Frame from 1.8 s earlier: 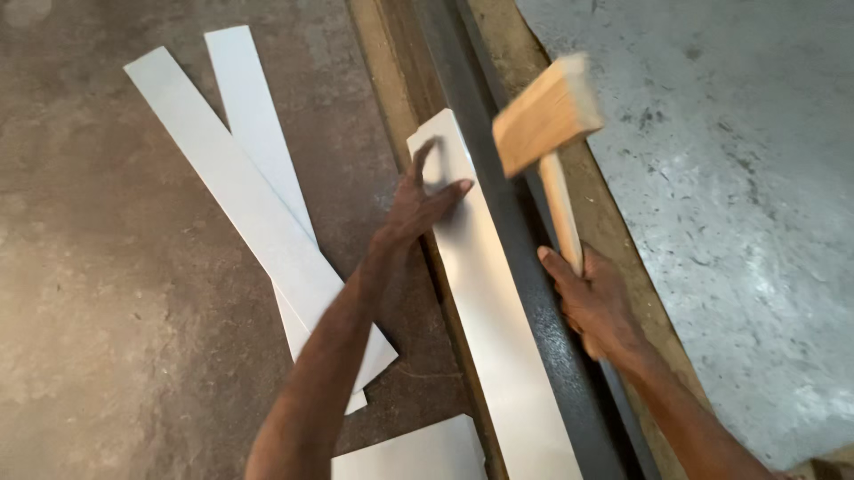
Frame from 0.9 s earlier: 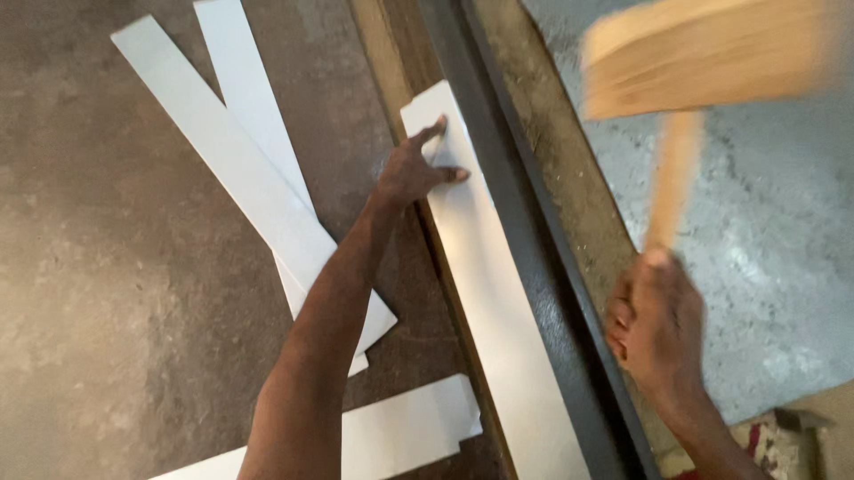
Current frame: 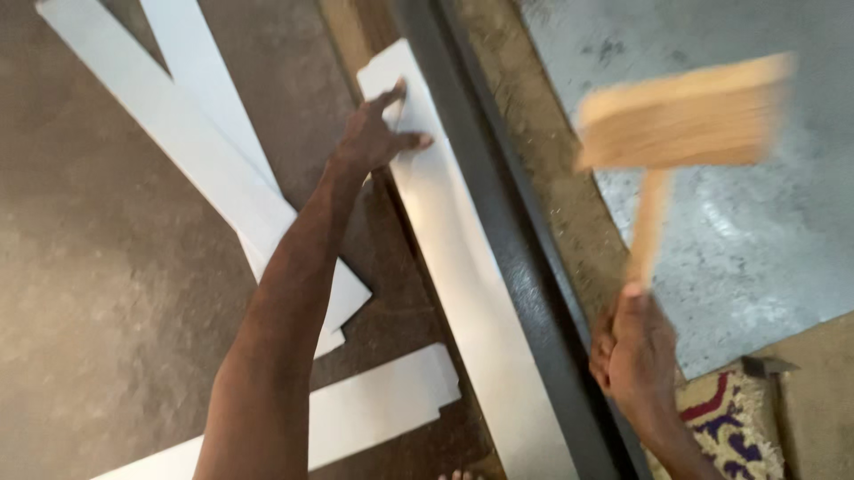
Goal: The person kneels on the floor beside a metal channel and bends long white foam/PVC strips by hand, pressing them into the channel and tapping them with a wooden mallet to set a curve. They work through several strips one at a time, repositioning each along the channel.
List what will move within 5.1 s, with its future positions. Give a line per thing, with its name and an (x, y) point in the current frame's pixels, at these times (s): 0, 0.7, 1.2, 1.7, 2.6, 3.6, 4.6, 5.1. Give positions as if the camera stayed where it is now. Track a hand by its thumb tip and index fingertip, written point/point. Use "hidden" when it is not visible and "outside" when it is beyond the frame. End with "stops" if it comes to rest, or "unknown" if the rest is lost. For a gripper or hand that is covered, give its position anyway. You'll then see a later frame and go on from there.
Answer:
wooden mallet: (667, 144) (701, 45) (522, 18) (481, 65) (532, 94) (658, 81) (801, 172) (552, 180)
left hand: (425, 144)/(393, 83) (423, 160)/(392, 97) (434, 160)/(401, 99) (445, 174)/(411, 112) (450, 204)/(421, 142) (449, 222)/(416, 164) (464, 252)/(431, 187) (464, 245)/(430, 183)
right hand: (614, 295)/(601, 329) (611, 130)/(569, 166) (530, 116)/(519, 160) (550, 148)/(538, 186) (552, 205)/(552, 253) (601, 230)/(580, 277) (674, 306)/(627, 324) (566, 314)/(572, 344)

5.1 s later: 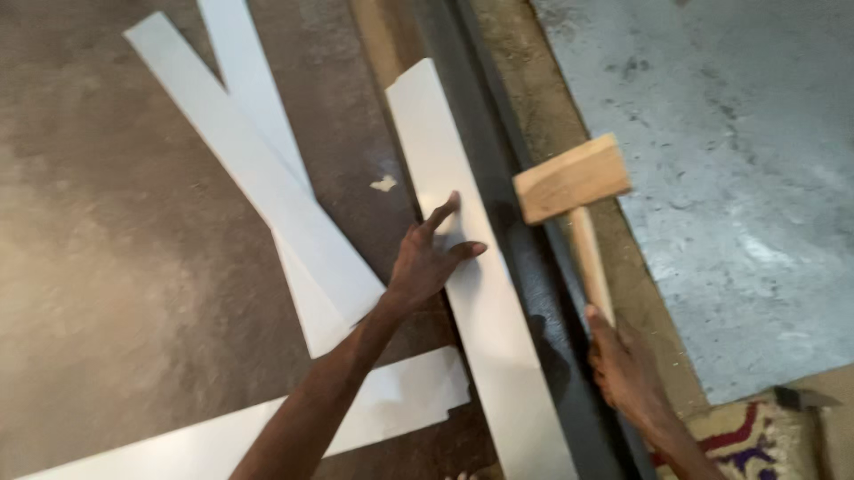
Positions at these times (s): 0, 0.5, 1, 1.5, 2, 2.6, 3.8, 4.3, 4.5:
wooden mallet: (574, 192) (821, 175) (565, 282) (769, 381) (679, 420) outside (834, 200) (621, 215) (630, 237)
long white notched strip: (478, 277) (492, 307) (492, 302) stops
left hand: (485, 248)/(457, 190) (490, 275)/(467, 219) (494, 269)/(464, 209) (489, 269)/(459, 217) (489, 267)/(460, 211) (484, 265)/(456, 214) (501, 294)/(470, 238) (512, 298)/(491, 244) (509, 311)/(482, 248)
right hand: (582, 321)/(588, 351) (710, 366)/(657, 371) (609, 388)/(614, 413) (671, 467)/outside outside outside (656, 313)/(638, 348) (620, 308)/(611, 353) (629, 342)/(615, 383)

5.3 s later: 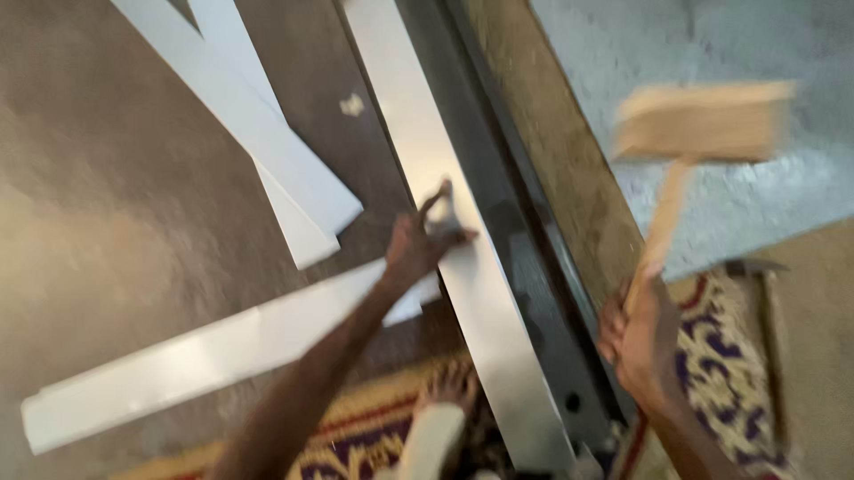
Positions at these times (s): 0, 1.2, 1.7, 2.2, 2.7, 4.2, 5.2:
wooden mallet: (694, 141) (530, 243) (748, 187) (563, 180) outside (598, 267) (765, 190)
long white notched strip: (451, 211) (445, 199) (451, 211) (449, 207) (449, 200) (454, 198) (434, 145)
left hand: (472, 240)/(441, 191) (481, 269)/(452, 211) (486, 263)/(456, 209) (489, 264)/(453, 201) (496, 296)/(459, 236) (528, 406)/(494, 322) (503, 307)/(471, 229)
right hand: (637, 284)/(615, 322) (606, 338)/(599, 351) (678, 319)/(646, 350) (590, 304)/(595, 340) (798, 416)/(733, 416) (605, 393)/(609, 410) (646, 305)/(622, 322)

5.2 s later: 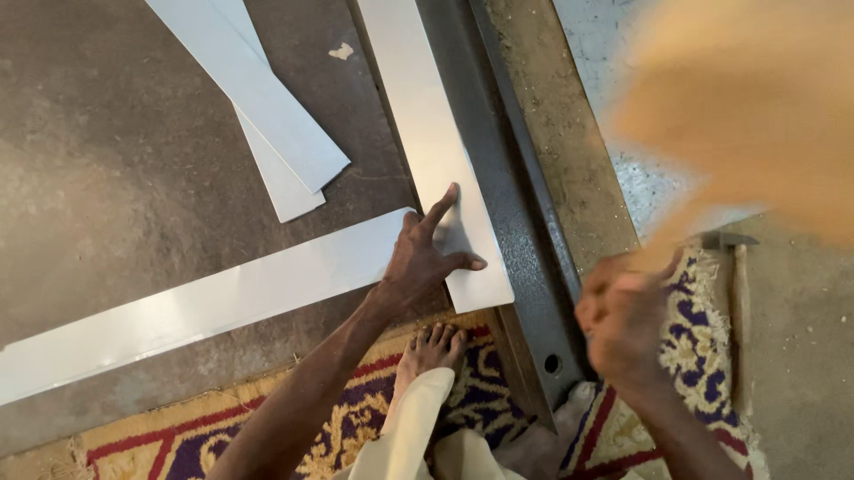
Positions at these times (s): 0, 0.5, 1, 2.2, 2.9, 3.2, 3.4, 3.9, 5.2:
wooden mallet: (741, 153) (556, 159) (717, 155) (512, 114) (632, 211) (679, 60) (503, 174) (557, 205) (487, 72)
long white notched strip: (419, 100) (416, 78) (415, 90) (407, 49) (400, 34) (396, 32) (392, 23) stops
left hand: (482, 269)/(453, 191) (472, 250)/(440, 167) (460, 224)/(431, 151) (470, 233)/(437, 156) (465, 228)/(426, 145) (455, 215)/(421, 134) (454, 217)/(419, 136) (454, 205)/(423, 135) (457, 202)/(432, 137)
right hand: (619, 265)/(595, 283) (576, 277)/(580, 313) (624, 310)/(602, 330) (543, 214)/(548, 254) (529, 228)/(540, 257) (625, 258)/(600, 274) (562, 270)/(572, 285) (572, 303)/(573, 327) (550, 152)/(544, 197)

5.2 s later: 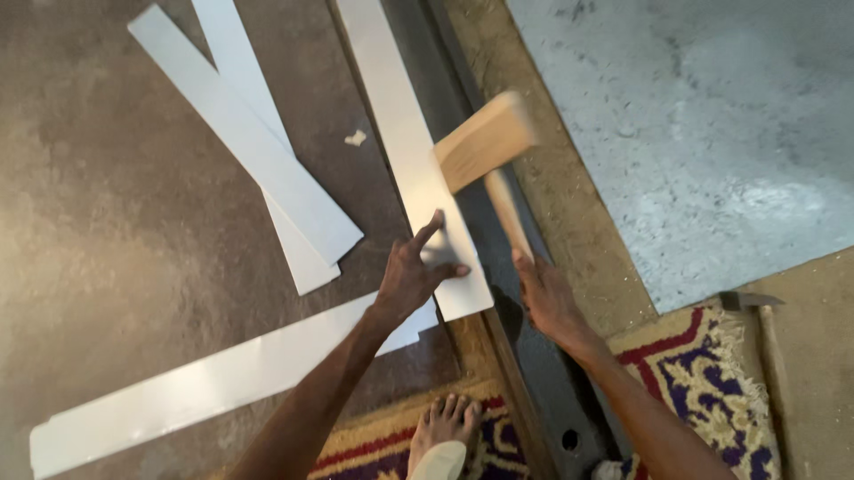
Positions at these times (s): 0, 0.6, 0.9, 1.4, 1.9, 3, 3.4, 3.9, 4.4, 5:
wooden mallet: (487, 156) (530, 176) (663, 197) (540, 271) (749, 240) (544, 243) (566, 211) (584, 189) (614, 266) (612, 277)
long white notched strip: (403, 120) (404, 125) (406, 132) (410, 136) (411, 152) (422, 165) (426, 176) (428, 193) (394, 179) (345, 197)
left hand: (466, 275)/(440, 214) (463, 276)/(436, 219) (465, 272)/(435, 213) (466, 277)/(434, 212) (466, 281)/(437, 224) (481, 315)/(449, 251) (487, 339)/(458, 270) (498, 361)/(466, 292) (384, 223)/(429, 243) (300, 243)/(381, 243)
right hand: (554, 227)/(553, 269) (558, 270)/(556, 293) (585, 313)/(579, 342) (603, 360)/(590, 390) (669, 366)/(634, 391) (597, 335)/(590, 379) (581, 324)/(576, 363) (566, 310)/(570, 348) (644, 363)/(643, 393) (490, 397)/(477, 399)

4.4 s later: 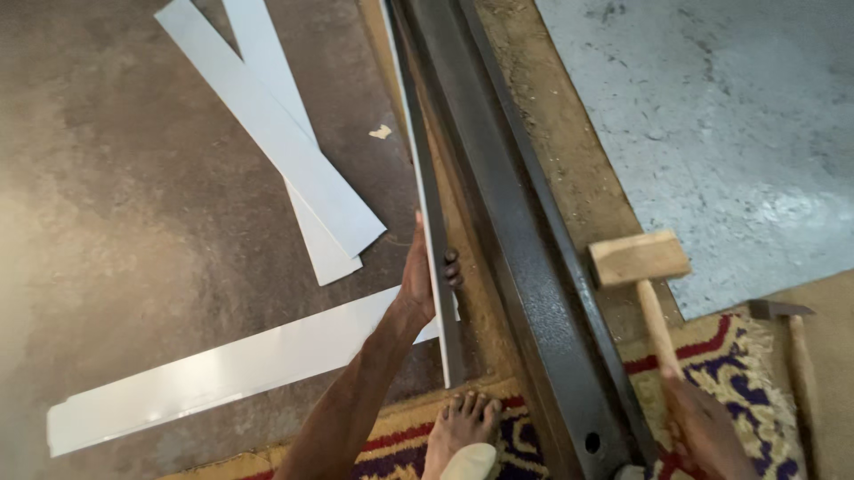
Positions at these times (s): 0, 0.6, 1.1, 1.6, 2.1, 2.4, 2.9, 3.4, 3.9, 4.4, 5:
wooden mallet: (640, 268) (641, 279) (648, 278) (648, 278) (648, 278) (648, 278) (648, 278) (648, 282) (647, 271) (567, 257) (670, 221)
long white notched strip: (422, 173) (375, 189) (375, 193) (371, 252) (369, 287) (358, 307) (356, 325) (328, 330) (317, 328) stops
left hand: (411, 217)/(453, 239) (329, 234)/(408, 237) (400, 304)/(413, 273) (284, 350)/(269, 293) (272, 373)/(252, 310) (310, 368)/(299, 287) (400, 348)/(391, 281) (488, 292)/(471, 264) (490, 278)/(476, 239) stops
right hand: (668, 367)/(667, 397) (507, 396)/(493, 398) (511, 390)/(501, 383) (654, 349)/(667, 344) (555, 233)/(587, 207) (557, 261)/(566, 238) (555, 297)/(566, 270) (665, 359)/(699, 360) (661, 372)/(666, 397) (598, 360)/(608, 400) (664, 378)/(638, 408)

